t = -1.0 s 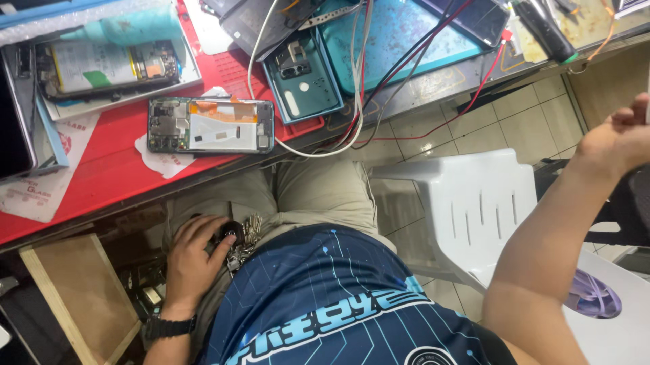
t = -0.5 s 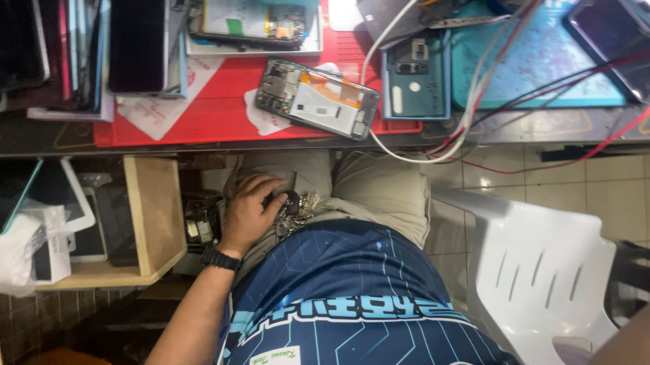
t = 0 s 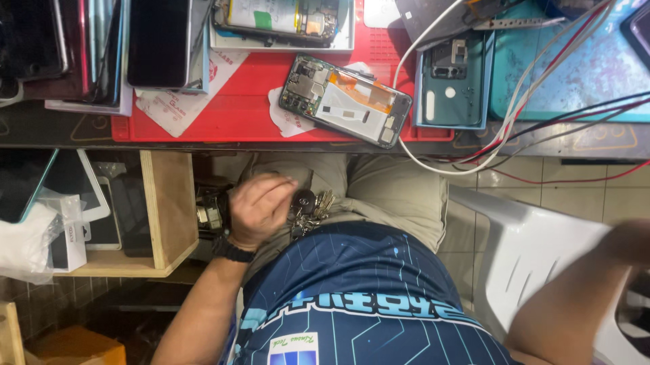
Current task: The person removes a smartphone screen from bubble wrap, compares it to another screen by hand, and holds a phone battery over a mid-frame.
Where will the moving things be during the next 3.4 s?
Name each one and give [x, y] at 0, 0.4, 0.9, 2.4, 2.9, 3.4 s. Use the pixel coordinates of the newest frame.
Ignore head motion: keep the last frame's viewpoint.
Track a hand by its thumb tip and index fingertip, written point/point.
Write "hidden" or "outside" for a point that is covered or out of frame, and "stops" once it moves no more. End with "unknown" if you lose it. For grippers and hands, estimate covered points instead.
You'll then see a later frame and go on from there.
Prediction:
smartphone mid-frame: [345, 101] [346, 112] [355, 92] [363, 105] [340, 110] [345, 112]
black phone battery with orange tab: hidden hidden [331, 116] [241, 124] [239, 108] [251, 110]
left hand: [289, 185]/[292, 181] [298, 118]/[280, 67] [298, 120]/[278, 58] [257, 139]/[216, 113] [259, 131]/[219, 113] [293, 187]/[299, 166]
right hand: [588, 211]/[598, 212] [375, 165]/[372, 125] [388, 117]/[384, 103] [417, 107]/[411, 101] [381, 107]/[386, 102] [406, 202]/[411, 197]

